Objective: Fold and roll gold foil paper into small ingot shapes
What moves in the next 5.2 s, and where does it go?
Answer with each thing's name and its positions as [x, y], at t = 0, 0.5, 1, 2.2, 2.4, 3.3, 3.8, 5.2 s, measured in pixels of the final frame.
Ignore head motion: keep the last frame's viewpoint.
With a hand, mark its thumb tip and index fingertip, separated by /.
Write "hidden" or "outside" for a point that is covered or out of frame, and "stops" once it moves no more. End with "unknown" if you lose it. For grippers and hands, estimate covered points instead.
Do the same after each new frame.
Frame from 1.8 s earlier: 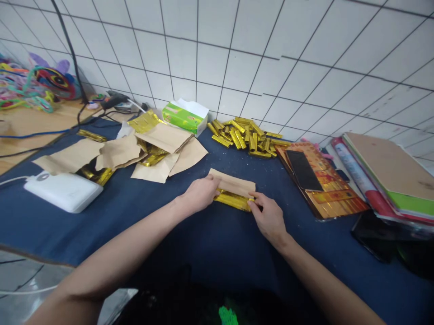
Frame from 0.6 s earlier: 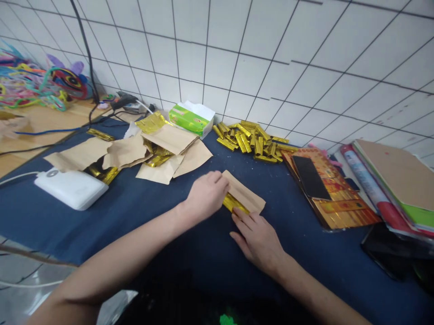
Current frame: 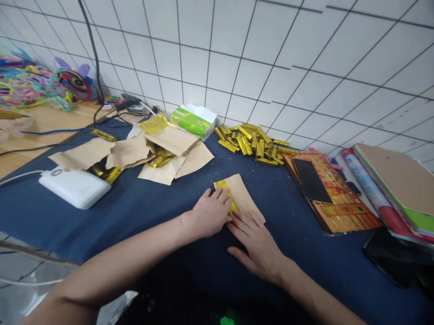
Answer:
gold foil paper sheet with brown backing: [237, 201] [235, 207] [239, 211] [234, 202] [237, 199] stops
left hand: [231, 215]/[233, 198] [227, 209]/[235, 196] [227, 209]/[238, 198] [232, 225]/[234, 200] [222, 215]/[231, 200] [228, 199]/[227, 197] [226, 202]/[231, 198] [231, 206]/[229, 203]
right hand: [230, 249]/[224, 226] [233, 241]/[224, 228] [225, 181]/[229, 182] [242, 206]/[242, 186] [240, 221]/[243, 191] [250, 201]/[252, 207] stops

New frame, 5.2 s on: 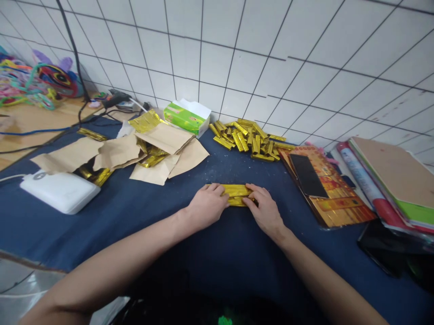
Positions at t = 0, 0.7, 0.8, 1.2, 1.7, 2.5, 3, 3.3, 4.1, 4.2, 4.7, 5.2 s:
left hand: [227, 204]/[225, 201] [234, 240]/[230, 198] [235, 240]/[230, 198] [236, 241]/[229, 198] [230, 206]/[224, 197] [227, 205]/[234, 195] [230, 215]/[236, 198] [235, 234]/[232, 197] unknown
right hand: [245, 198]/[248, 204] [245, 198]/[248, 200] [245, 198]/[247, 197] [233, 212]/[236, 192] [233, 216]/[235, 191] [238, 199]/[230, 188] [239, 199]/[233, 184] [239, 200]/[234, 183] stops

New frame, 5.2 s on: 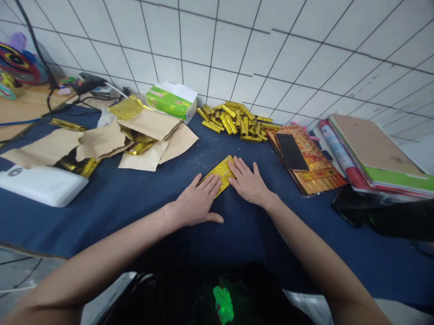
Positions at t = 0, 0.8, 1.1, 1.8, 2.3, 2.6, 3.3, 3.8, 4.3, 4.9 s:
left hand: [225, 220]/[222, 183] [222, 229]/[227, 189] stops
right hand: [230, 179]/[228, 163] [231, 178]/[229, 163] [231, 178]/[229, 163] [221, 193]/[220, 171] [226, 180]/[225, 159] [225, 180]/[225, 159] [227, 178]/[226, 158] [231, 169]/[233, 150] [214, 180]/[211, 162] [218, 169]/[216, 153]

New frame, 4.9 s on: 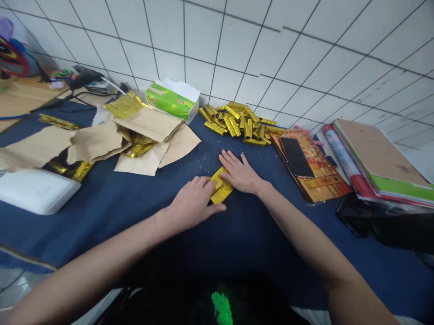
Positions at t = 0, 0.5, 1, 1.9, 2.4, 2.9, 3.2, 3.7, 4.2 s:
gold foil paper sheet with brown backing: [220, 185] [225, 197] [224, 193] [226, 189] stops
left hand: [222, 209]/[217, 186] [211, 198]/[217, 189] [232, 243]/[231, 208] [232, 247]/[230, 208] [230, 248]/[231, 205] [226, 249]/[231, 205] stops
right hand: [220, 174]/[218, 157] [222, 183]/[214, 165] [221, 186]/[215, 164] [241, 169]/[241, 172] [239, 168]/[239, 171] [223, 198]/[218, 177] [222, 199]/[217, 175] unknown

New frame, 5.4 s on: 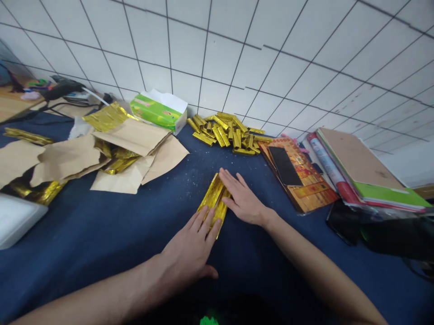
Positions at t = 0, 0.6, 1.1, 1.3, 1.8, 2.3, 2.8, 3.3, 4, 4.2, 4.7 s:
right hand: [224, 198]/[218, 175] [221, 212]/[217, 188] [225, 208]/[222, 190] [224, 210]/[220, 193] [220, 213]/[218, 189] [203, 205]/[199, 182] unknown

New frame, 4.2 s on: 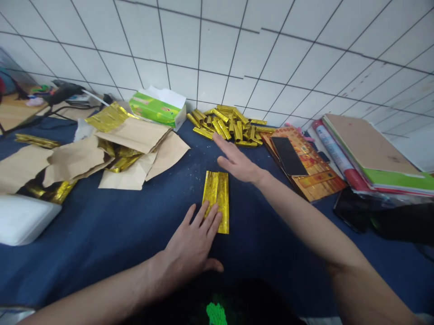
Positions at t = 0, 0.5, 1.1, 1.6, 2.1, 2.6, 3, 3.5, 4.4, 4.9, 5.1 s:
left hand: [227, 269]/[222, 214] [225, 271]/[221, 218] [223, 281]/[222, 225] [223, 281]/[222, 224] [224, 282]/[223, 224] [228, 295]/[229, 229] [228, 296]/[230, 230] [227, 292]/[231, 229] [223, 293]/[233, 238] [219, 261]/[220, 226] [220, 266]/[223, 226]
right hand: [213, 167]/[208, 141] [205, 219]/[198, 189] [205, 220]/[198, 189] [205, 219]/[197, 187] [203, 196]/[199, 173] [202, 197]/[199, 172] [203, 195]/[199, 169] [191, 212]/[186, 183] [192, 190]/[190, 167] [192, 190]/[190, 166] unknown

